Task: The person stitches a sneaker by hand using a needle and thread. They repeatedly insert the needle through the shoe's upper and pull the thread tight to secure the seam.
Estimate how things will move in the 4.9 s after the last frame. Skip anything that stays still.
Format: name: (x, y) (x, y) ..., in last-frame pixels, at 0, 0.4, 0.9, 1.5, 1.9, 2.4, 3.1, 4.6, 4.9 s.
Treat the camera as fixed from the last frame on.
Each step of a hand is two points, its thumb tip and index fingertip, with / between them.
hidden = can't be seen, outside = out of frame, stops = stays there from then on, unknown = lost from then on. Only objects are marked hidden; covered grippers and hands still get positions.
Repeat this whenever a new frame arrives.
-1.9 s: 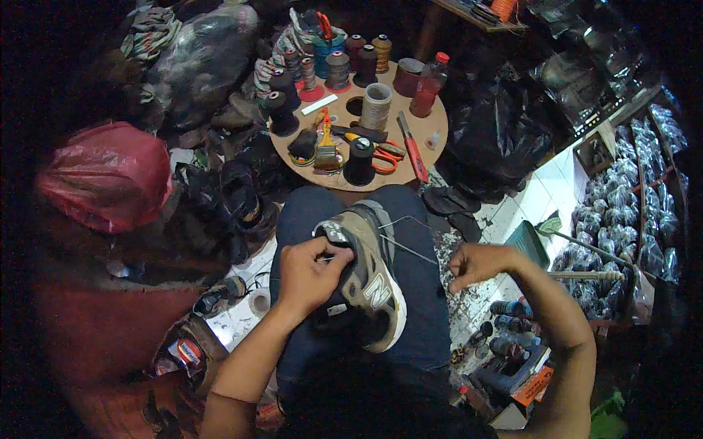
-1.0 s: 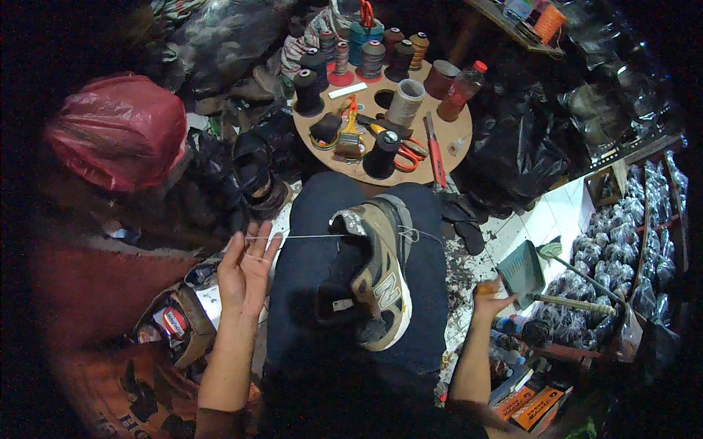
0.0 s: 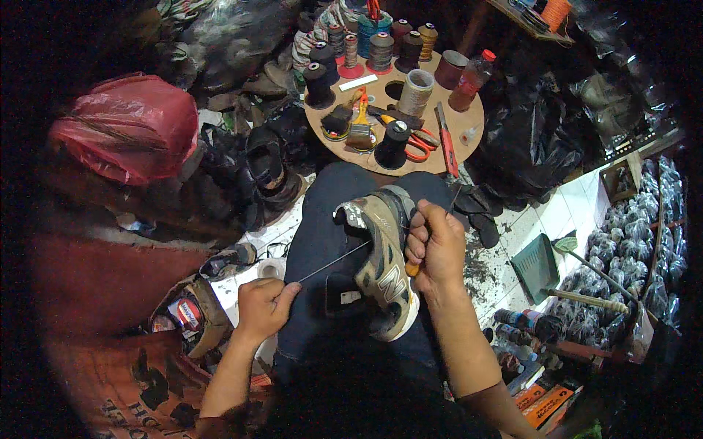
yellow-handled stitching awl: (415, 261) (433, 268) (427, 258) (425, 240) (424, 232) (428, 231) (432, 228) (461, 268) (442, 269)
white stitching thread: (335, 261) (325, 246) (346, 239) (409, 227) (406, 227) (396, 230) (381, 235) (417, 227) (422, 227)
left hand: (294, 288)/(276, 303) (260, 265)/(257, 264) (320, 249)/(318, 238) (362, 243)/(366, 237) (367, 245)/(369, 240) (373, 237)/(369, 234) (377, 241)/(375, 233) (336, 234)/(326, 230) (366, 243)/(358, 239)
right hand: (426, 200)/(424, 223) (448, 207)/(430, 217) (423, 264)/(415, 237) (436, 248)/(420, 234) (429, 237)/(422, 234) (409, 229)/(408, 222) (413, 246)/(445, 229) (463, 254)/(466, 226) (444, 222)/(431, 234)

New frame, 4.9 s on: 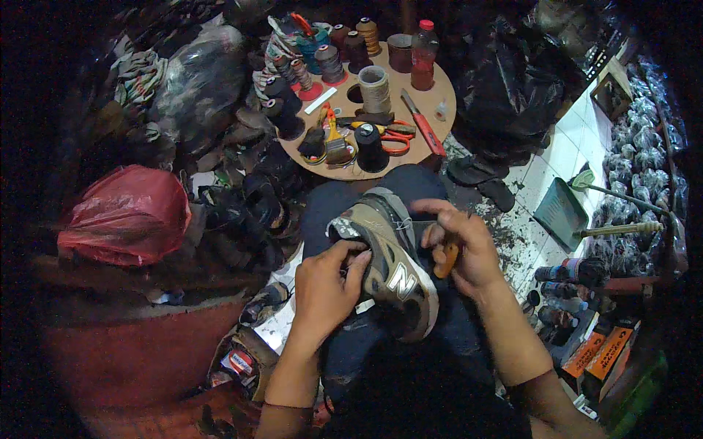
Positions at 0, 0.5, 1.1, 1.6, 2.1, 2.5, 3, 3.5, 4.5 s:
yellow-handled stitching awl: (447, 258) (420, 263) (456, 238) (433, 251) (424, 243) (415, 235) (442, 229) (467, 223) (447, 225)
white stitching thread: (415, 223) (363, 279) (344, 277) (421, 224) (419, 228) (406, 229) (417, 228) (428, 226) (415, 236)
left hand: (368, 256)/(360, 254) (348, 302)/(336, 327) (310, 302)/(305, 298) (367, 259)/(364, 249) (380, 255)/(374, 253) (386, 252)/(378, 252) (376, 254)/(372, 248) (370, 253)/(363, 253) (325, 243)/(323, 253)
right hand: (432, 211)/(425, 227) (403, 204)/(402, 219) (455, 198)/(441, 205) (432, 260)/(419, 239) (442, 249)/(418, 235) (429, 235)/(419, 232) (416, 234)/(413, 221) (469, 260)/(492, 224) (445, 285)/(467, 232)

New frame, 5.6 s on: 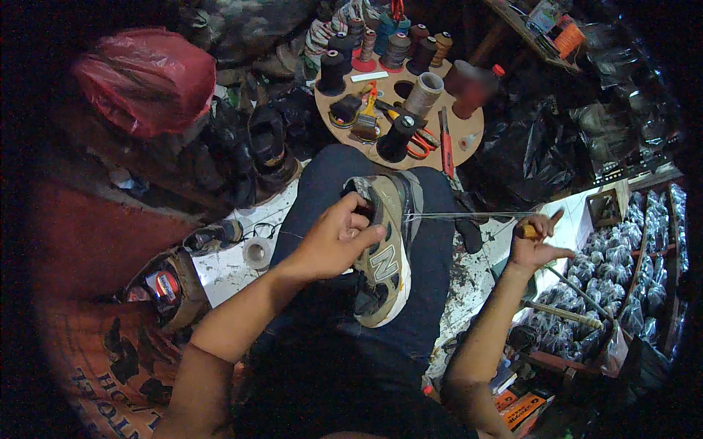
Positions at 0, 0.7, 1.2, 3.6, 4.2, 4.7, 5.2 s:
yellow-handled stitching awl: (529, 230) (420, 248) (409, 259) (474, 242) (452, 245) (435, 231) (471, 271)
white stitching thread: (450, 215) (409, 222) (329, 242) hidden (426, 232) (419, 235) (411, 232)
left hand: (382, 229)/(379, 212) (357, 226)/(341, 226) (292, 253)/(272, 268) (377, 234)/(376, 223) (365, 231)/(363, 225) (351, 222)/(342, 226) (311, 198)/(304, 200)
right hand: (579, 254)/(560, 202) (445, 198)/(428, 217) (426, 197)/(421, 220) (415, 248)/(410, 237) (421, 265)/(461, 262) (425, 275)/(455, 244) (518, 250)/(505, 221)

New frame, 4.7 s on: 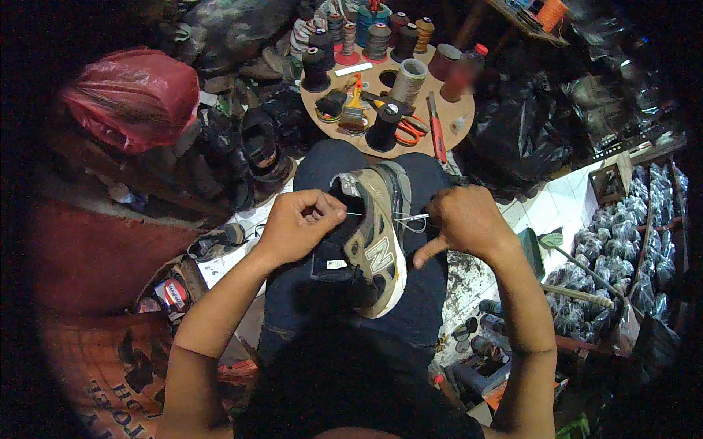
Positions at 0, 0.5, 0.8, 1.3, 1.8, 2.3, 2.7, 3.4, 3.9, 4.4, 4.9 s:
yellow-handled stitching awl: (428, 216) (470, 255) (425, 239) (398, 267) (465, 250) (417, 251) (414, 235) (415, 230) (416, 227) (438, 216) (480, 259)
white stitching thread: (411, 222) (401, 219) (418, 206) (336, 236) (312, 239) (403, 228) (411, 223) (408, 222) (406, 222) (413, 224) (400, 226)
left hand: (341, 214)/(333, 218) (298, 193)/(291, 196) (346, 218)/(346, 208) (311, 246)/(291, 255) (268, 253)/(262, 250) (352, 219)/(352, 210) (371, 234)/(362, 225) (367, 227)/(354, 224) (358, 225)/(359, 217) (350, 222)/(341, 223) (288, 188)/(280, 192)
right hand: (421, 262)/(450, 228) (516, 230)/(501, 201) (421, 226)/(413, 227) (414, 203)/(407, 224) (469, 235)/(464, 224) (413, 256)/(404, 234) (423, 243)/(407, 228) (403, 229)/(392, 216) (413, 238)/(443, 227) (435, 268)/(462, 226) (536, 245)/(507, 204)

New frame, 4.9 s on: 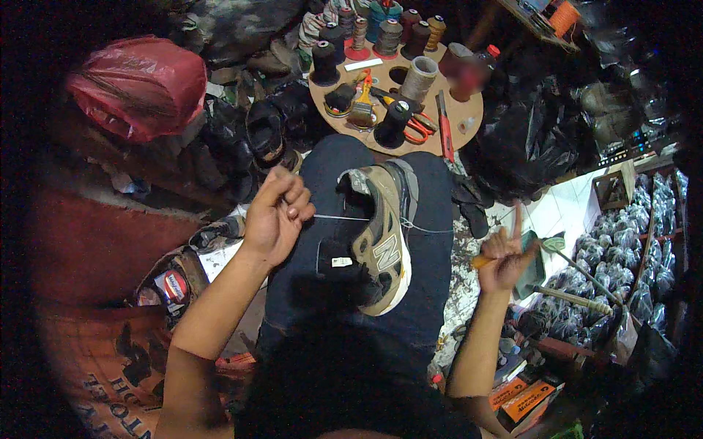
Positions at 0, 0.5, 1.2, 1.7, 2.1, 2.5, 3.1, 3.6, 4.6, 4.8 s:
grey and tan sneaker: (380, 235) (380, 237) (379, 238) (379, 236) (382, 236) (381, 235) (382, 236) (381, 236) (380, 255) (375, 257)
yellow-handled stitching awl: (484, 260) (411, 263) (461, 252) (423, 256) (415, 235) (414, 233) (411, 229) (449, 217) (433, 263) (421, 274)
white stitching thread: (408, 224) (351, 221) (326, 235) (424, 230) (419, 229) (414, 228) (406, 226) (421, 225) (408, 223) (401, 237)
left hand: (295, 181)/(287, 185) (346, 227)/(323, 224) (281, 239)/(278, 238) (361, 222)/(360, 213) (376, 235)/(368, 225) (376, 231)/(365, 225) (361, 227)/(361, 222) (355, 219)/(347, 220) (367, 240)/(373, 238) (350, 248)/(348, 241)
right hand: (540, 248)/(514, 206) (426, 202)/(413, 219) (465, 237)/(458, 227) (417, 260)/(409, 236) (426, 243)/(418, 233) (412, 240)/(407, 226) (410, 239)/(421, 229) (435, 266)/(468, 234) (458, 209)/(428, 219) (433, 211)/(414, 230)

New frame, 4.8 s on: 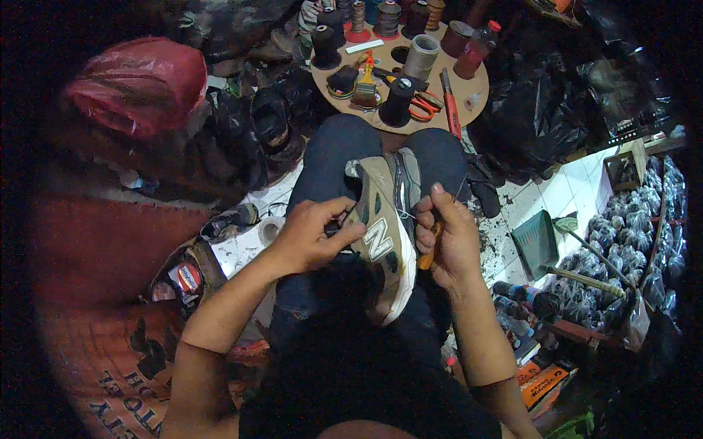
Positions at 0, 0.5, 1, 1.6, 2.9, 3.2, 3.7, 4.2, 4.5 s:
yellow-handled stitching awl: (429, 250) (431, 230) (480, 244) (432, 244) (468, 229) (456, 200) (559, 189) (465, 263) (431, 236)
white stitching thread: (408, 213) (323, 233) (412, 218) (430, 213) (433, 218) (428, 213) (462, 196) (435, 219) (414, 231)
left hand: (356, 226)/(355, 219) (302, 238)/(282, 249) (275, 227)/(269, 223) (358, 202)/(360, 193) (361, 217)/(364, 214) (359, 209)/(351, 210) (360, 203)/(360, 200) (371, 221)/(387, 211) (373, 222)/(387, 213)
right hand: (439, 185)/(421, 205) (422, 189)/(413, 212) (486, 223)/(473, 217) (433, 251)/(416, 230) (445, 257)/(488, 237) (455, 255)/(477, 214) (616, 205)/(583, 136) (487, 233)/(473, 235) (403, 243)/(433, 247)

